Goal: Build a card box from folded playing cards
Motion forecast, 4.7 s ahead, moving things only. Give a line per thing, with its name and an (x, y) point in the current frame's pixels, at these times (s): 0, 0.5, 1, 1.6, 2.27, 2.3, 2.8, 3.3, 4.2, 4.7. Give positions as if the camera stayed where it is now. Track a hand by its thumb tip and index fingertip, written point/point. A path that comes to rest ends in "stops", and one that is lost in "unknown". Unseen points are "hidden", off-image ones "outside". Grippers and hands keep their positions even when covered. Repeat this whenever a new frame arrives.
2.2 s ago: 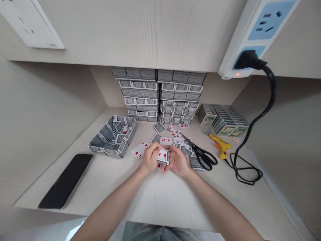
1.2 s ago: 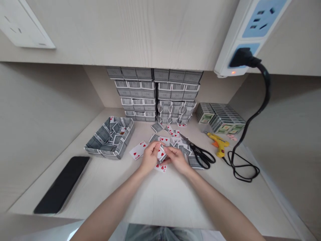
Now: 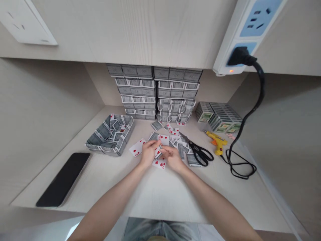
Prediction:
folded playing card piece: (159, 152) (161, 152) (162, 156) (162, 146) (161, 150) (161, 150) (164, 147) (169, 145) (167, 147) (165, 146)
left hand: (161, 141)/(161, 145) (160, 142)/(159, 150) (160, 143)/(157, 152) (161, 146)/(160, 138) (158, 144)/(162, 141) (158, 144)/(162, 141) (154, 143)/(159, 140) (157, 143)/(155, 143) (162, 155)/(162, 155) (161, 155)/(161, 154)
right hand: (160, 149)/(158, 153) (163, 146)/(163, 151) (162, 147)/(164, 154) (163, 145)/(166, 149) (164, 150)/(162, 150) (164, 150)/(162, 150) (165, 146)/(164, 142) (174, 142)/(170, 142) (169, 143)/(165, 142) (167, 144)/(164, 142)

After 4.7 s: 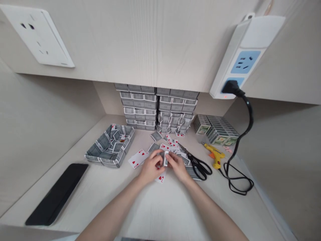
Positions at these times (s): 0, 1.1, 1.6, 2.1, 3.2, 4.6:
left hand: (161, 167)/(161, 167) (161, 167)/(161, 168) (162, 168)/(161, 168) (165, 169)/(162, 170) (171, 172)/(167, 153) (162, 163)/(160, 148)

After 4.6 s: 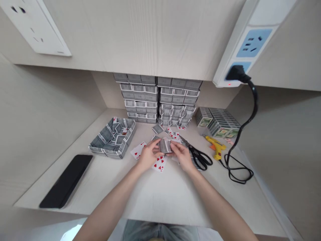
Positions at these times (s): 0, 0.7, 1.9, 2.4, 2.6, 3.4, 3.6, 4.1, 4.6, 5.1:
folded playing card piece: (165, 146) (164, 149) (164, 145) (164, 148) (165, 149) (167, 147) (166, 148) (163, 159) (163, 156) (165, 158)
left hand: (163, 154)/(161, 140) (161, 156)/(164, 143) (162, 154)/(162, 141) (161, 156)/(163, 142) (162, 157)/(162, 142) (164, 151)/(164, 144) (162, 149)/(162, 147) (162, 148)/(160, 154) (160, 146)/(161, 150) (164, 152)/(160, 156)
right hand: (172, 146)/(169, 143) (169, 150)/(170, 150) (166, 153)/(166, 144) (166, 156)/(163, 147) (166, 156)/(163, 146) (169, 152)/(166, 146) (167, 152)/(165, 150) (165, 154)/(165, 156) (164, 154)/(162, 154) (165, 153)/(165, 156)

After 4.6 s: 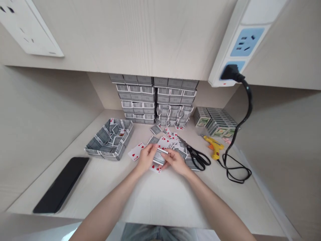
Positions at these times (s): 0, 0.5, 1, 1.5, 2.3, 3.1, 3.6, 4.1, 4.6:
folded playing card piece: (160, 157) (162, 160) (160, 159) (159, 156) (163, 159) (156, 149) (141, 145) stops
left hand: (158, 147)/(159, 151) (162, 153)/(158, 157) (158, 149)/(157, 155) (156, 146)/(156, 153) (162, 152)/(160, 157) (151, 142)/(152, 147) (143, 140)/(141, 135) (158, 150)/(156, 142) (157, 145)/(154, 150)
right hand: (162, 155)/(160, 155) (163, 154)/(162, 157) (164, 153)/(160, 157) (161, 156)/(162, 162) (165, 149)/(163, 163) (166, 150)/(162, 159) (162, 155)/(164, 145) (173, 145)/(171, 147) (170, 147)/(170, 146)

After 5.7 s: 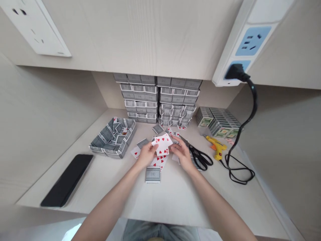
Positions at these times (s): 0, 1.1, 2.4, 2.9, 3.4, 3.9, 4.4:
pair of red heart playing cards: (162, 144) (164, 149) stops
left hand: (160, 146)/(160, 146) (162, 148)/(162, 146) (163, 149)/(163, 147) (160, 148)/(162, 149) (162, 150)/(164, 150) (163, 148)/(162, 151) (163, 149)/(160, 153)
right hand: (172, 149)/(173, 139) (168, 149)/(169, 149) (168, 151)/(168, 149) (168, 151)/(168, 149) (168, 151)/(169, 150) (168, 150)/(172, 153) (166, 153)/(172, 153)

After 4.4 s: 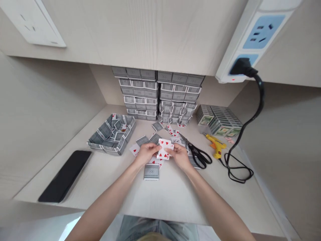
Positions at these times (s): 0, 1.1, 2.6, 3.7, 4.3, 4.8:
left hand: (162, 147)/(159, 151) (161, 145)/(160, 150) (161, 145)/(156, 151) (161, 146)/(157, 153) (167, 153)/(163, 161) (167, 148)/(166, 155)
right hand: (166, 150)/(171, 151) (168, 148)/(169, 147) (164, 151)/(168, 150) (169, 148)/(166, 148) (170, 151)/(169, 144) (174, 141)/(169, 144)

